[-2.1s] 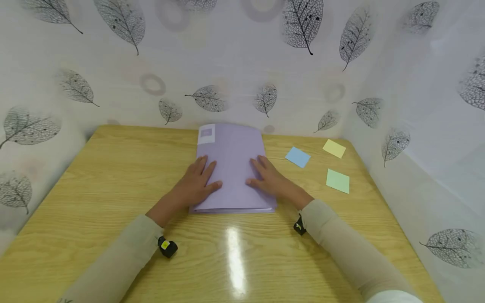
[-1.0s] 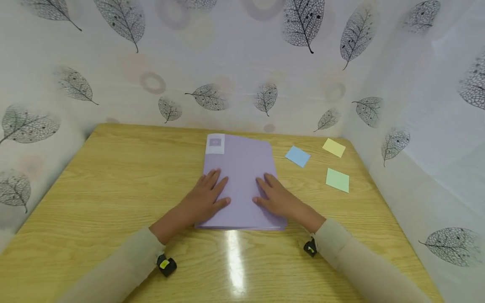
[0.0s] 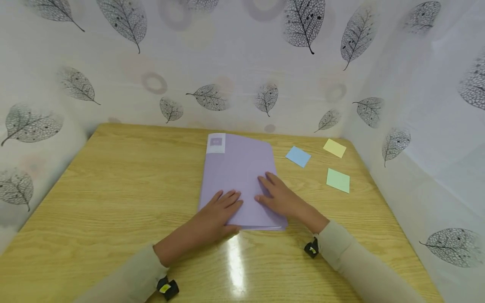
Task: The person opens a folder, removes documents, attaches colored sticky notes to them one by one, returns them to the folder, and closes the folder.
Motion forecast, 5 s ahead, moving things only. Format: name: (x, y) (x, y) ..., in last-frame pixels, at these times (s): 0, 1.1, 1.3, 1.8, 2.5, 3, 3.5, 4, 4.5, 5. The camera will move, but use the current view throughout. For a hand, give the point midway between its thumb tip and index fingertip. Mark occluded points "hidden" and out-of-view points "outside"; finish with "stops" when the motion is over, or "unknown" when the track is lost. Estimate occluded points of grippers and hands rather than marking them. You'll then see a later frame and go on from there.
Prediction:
purple folder: (242, 181) (243, 171) (236, 167) (202, 180) (191, 173) (188, 177) (187, 179) (189, 167) (190, 163) (190, 163)
left hand: (240, 215) (232, 205) (224, 202) (195, 195) (136, 192) (104, 194) (154, 193) (194, 186) (204, 186) (203, 187)

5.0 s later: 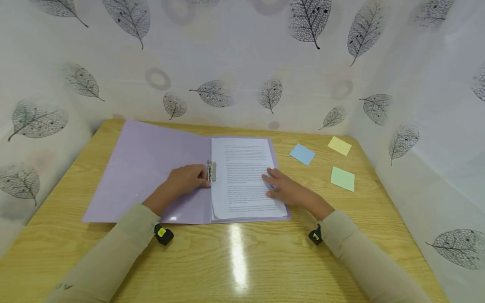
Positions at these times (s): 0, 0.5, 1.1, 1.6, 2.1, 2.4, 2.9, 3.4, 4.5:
purple folder: (192, 160) (192, 178) (191, 177) (193, 176) (192, 176) (191, 176) stops
left hand: (206, 184) (208, 172) (209, 155) (210, 149) (210, 149) (204, 153) (179, 187) (156, 214) (167, 199)

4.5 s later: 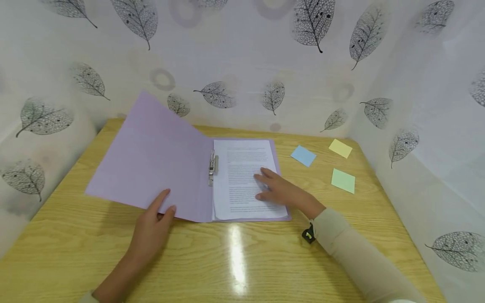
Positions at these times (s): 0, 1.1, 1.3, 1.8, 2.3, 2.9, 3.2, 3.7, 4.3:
purple folder: (192, 173) (130, 159) (121, 152) (104, 143) (100, 141) stops
left hand: (171, 197) (93, 186) (81, 178) (56, 166) (46, 164) (97, 180) (194, 183) (225, 190) (223, 192)
right hand: (256, 185) (264, 190) (265, 190) unknown

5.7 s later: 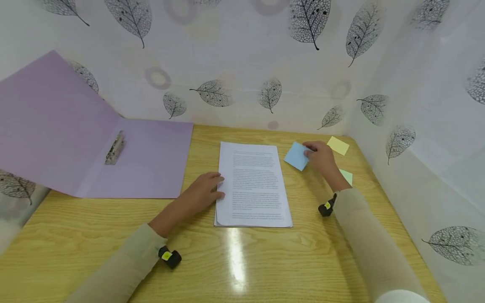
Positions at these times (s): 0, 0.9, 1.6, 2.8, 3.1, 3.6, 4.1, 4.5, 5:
blue sticky note pad: (298, 156) (248, 169) (244, 162) (248, 170) (246, 168) (245, 168) (246, 169) (250, 175) (246, 172)
left hand: (224, 186) (238, 158) (234, 154) (240, 160) (237, 159) (234, 158) (238, 161) stops
right hand: (303, 148) (250, 161) (245, 170) (251, 162) (244, 169) (248, 168) (249, 165) (247, 164) (255, 159)

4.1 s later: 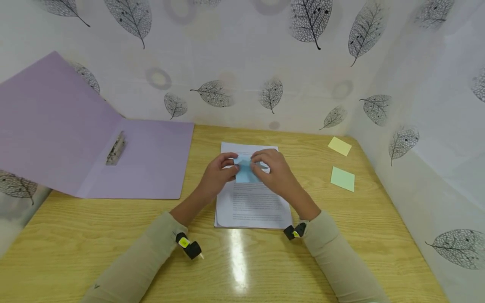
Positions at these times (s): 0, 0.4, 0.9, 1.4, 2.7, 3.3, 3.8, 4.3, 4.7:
blue sticky note pad: (246, 171) (250, 177) (246, 174) (245, 172) (174, 205) (145, 231) stops
single blue sticky note: hidden hidden (257, 165) (259, 160) (271, 148) (270, 149) (269, 150) (264, 152) (263, 153)
left hand: (238, 162) (241, 163) (239, 162) (238, 161) (163, 190) (139, 216) (135, 212) (201, 178) (248, 151)
right hand: (250, 166) (248, 165) (256, 160) (263, 155) (280, 144) (278, 146) (277, 146) (273, 147) (268, 148)

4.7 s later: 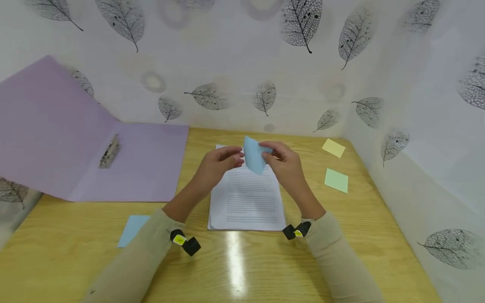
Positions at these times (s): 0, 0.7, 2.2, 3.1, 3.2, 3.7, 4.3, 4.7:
single blue sticky note: (255, 155) (247, 160) (233, 202) (232, 206) stops
left hand: (241, 153) (239, 149) (225, 188) (222, 194) (222, 195) (222, 193) (220, 192) (219, 186)
right hand: (261, 150) (253, 153) (243, 190) (241, 195) (241, 196) (237, 194) (250, 193) (266, 190)

